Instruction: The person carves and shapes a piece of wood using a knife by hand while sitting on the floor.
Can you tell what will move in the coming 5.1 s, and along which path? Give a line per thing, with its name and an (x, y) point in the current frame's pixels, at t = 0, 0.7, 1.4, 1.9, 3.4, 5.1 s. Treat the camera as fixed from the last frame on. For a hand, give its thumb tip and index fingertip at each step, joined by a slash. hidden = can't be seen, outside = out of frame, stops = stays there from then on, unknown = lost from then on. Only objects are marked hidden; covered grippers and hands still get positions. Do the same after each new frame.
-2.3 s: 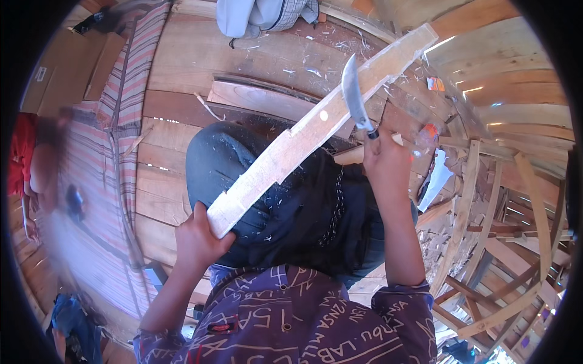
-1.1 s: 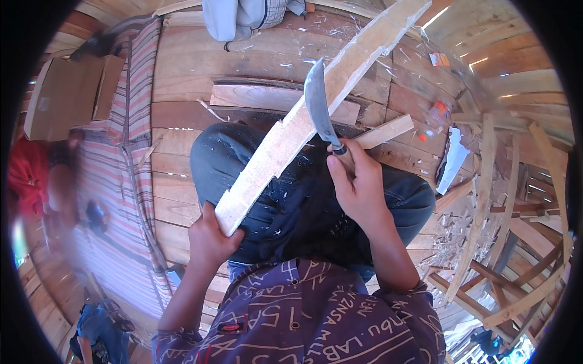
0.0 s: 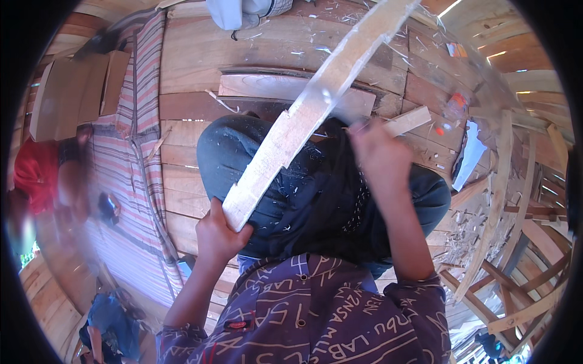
long carved wooden plank: (312, 105) (307, 95) (307, 89) (318, 93) (309, 84) (312, 83)
curved knife: (337, 110) (305, 134) (307, 113) (399, 63) (355, 66) (335, 133)
left hand: (246, 225)/(223, 208) (248, 222)/(226, 210) (250, 221)/(226, 208) (251, 219)/(228, 207) (258, 214)/(227, 206) (237, 218)/(227, 211)
right hand: (363, 123)/(383, 132) (325, 145)/(355, 144) (332, 137)/(363, 139) (385, 97)/(406, 109) (361, 94)/(377, 106) (351, 163)/(354, 154)

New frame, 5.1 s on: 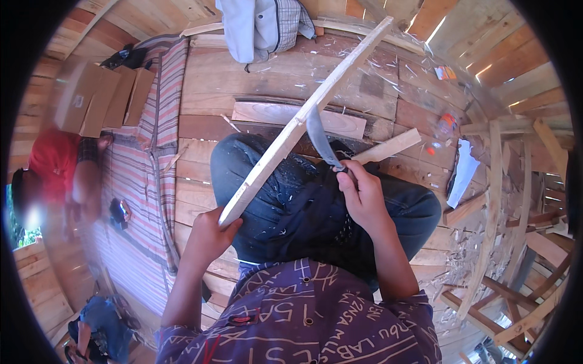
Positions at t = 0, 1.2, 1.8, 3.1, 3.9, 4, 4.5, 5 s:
long carved wooden plank: (308, 109) (310, 131) (310, 128) (309, 133) (305, 129) (307, 128) (311, 132) (327, 134)
curved knife: (324, 148) (271, 164) (272, 170) (287, 156) (298, 163) (301, 162) (322, 166) (314, 153)
left hand: (239, 222)/(231, 216) (244, 221)/(237, 211) (246, 220)/(239, 212) (247, 221)/(240, 211) (249, 221)/(243, 219) (249, 221)/(242, 218) (243, 227)/(234, 221) (239, 233)/(230, 216)
right hand: (338, 173)/(341, 166) (291, 177)/(312, 180) (283, 189)/(302, 192) (295, 177)/(309, 187) (301, 186)/(317, 195) (307, 183)/(324, 193) (320, 188)/(335, 195) (322, 175)/(338, 180)

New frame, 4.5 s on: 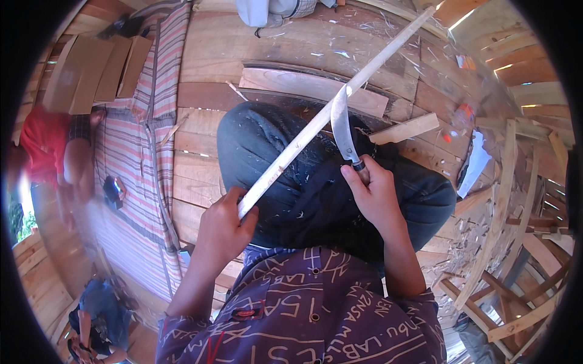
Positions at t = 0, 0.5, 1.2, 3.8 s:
long carved wooden plank: (335, 105) (351, 109) (340, 109) (337, 110)
curved knife: (345, 144) (337, 129) (311, 149) (316, 142)
right hand: (343, 168)/(357, 177) (345, 153)/(361, 161) (333, 174)/(344, 172) (328, 170)/(333, 167)

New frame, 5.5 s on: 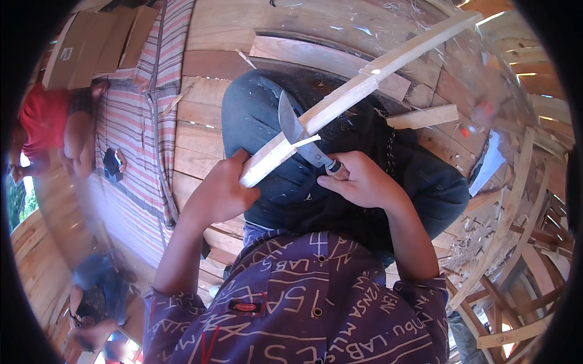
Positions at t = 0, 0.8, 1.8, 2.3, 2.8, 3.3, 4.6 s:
long carved wooden plank: (357, 87) (357, 85) (356, 84) (360, 82) (360, 84) (341, 86) (339, 80)
curved knife: (306, 148) (300, 151) (315, 148) (315, 142) (364, 103) (289, 137) (419, 42)
left hand: (249, 187)/(246, 170) (250, 186)/(251, 162) (255, 187)/(249, 168) (257, 187)/(248, 167) (254, 189)/(248, 170) (248, 190)/(264, 155) (254, 188)/(256, 163)
right hand: (321, 181)/(323, 174) (335, 174)/(341, 166) (324, 176)/(339, 177) (328, 177)/(338, 172) (374, 134)/(384, 134) (311, 158)/(338, 157) (426, 69)/(438, 86)

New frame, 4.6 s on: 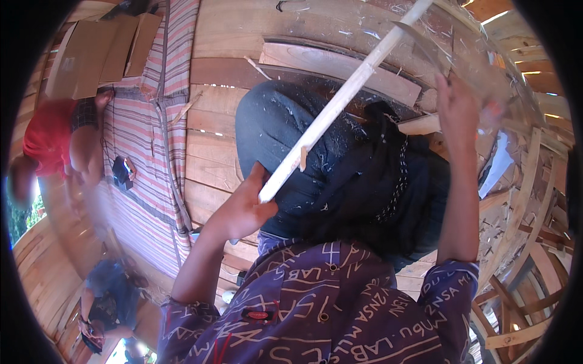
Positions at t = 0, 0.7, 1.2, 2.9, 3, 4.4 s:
long carved wooden plank: (349, 89) (355, 81) (357, 75) (363, 77) (369, 77) (359, 65)
curved knife: (426, 47) (406, 53) (399, 53) (443, 36) (448, 39) (380, 47)
right hand: (434, 75)/(446, 91) (423, 73)/(440, 84) (408, 66)/(429, 79) (435, 51)/(449, 69) (458, 55)/(469, 73) (392, 57)/(416, 66)

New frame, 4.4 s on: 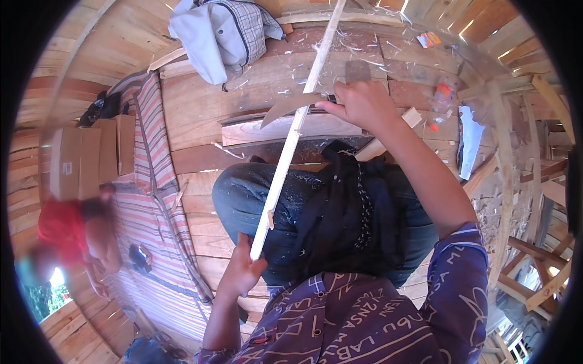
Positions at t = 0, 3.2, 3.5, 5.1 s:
long carved wooden plank: (298, 123) (312, 127) (302, 121) (317, 127)
curved knife: (307, 100) (309, 115) (331, 99) (329, 102)
right hand: (318, 105)/(346, 100) (330, 121)/(355, 123) (339, 107)/(366, 106) (338, 110)/(364, 107)

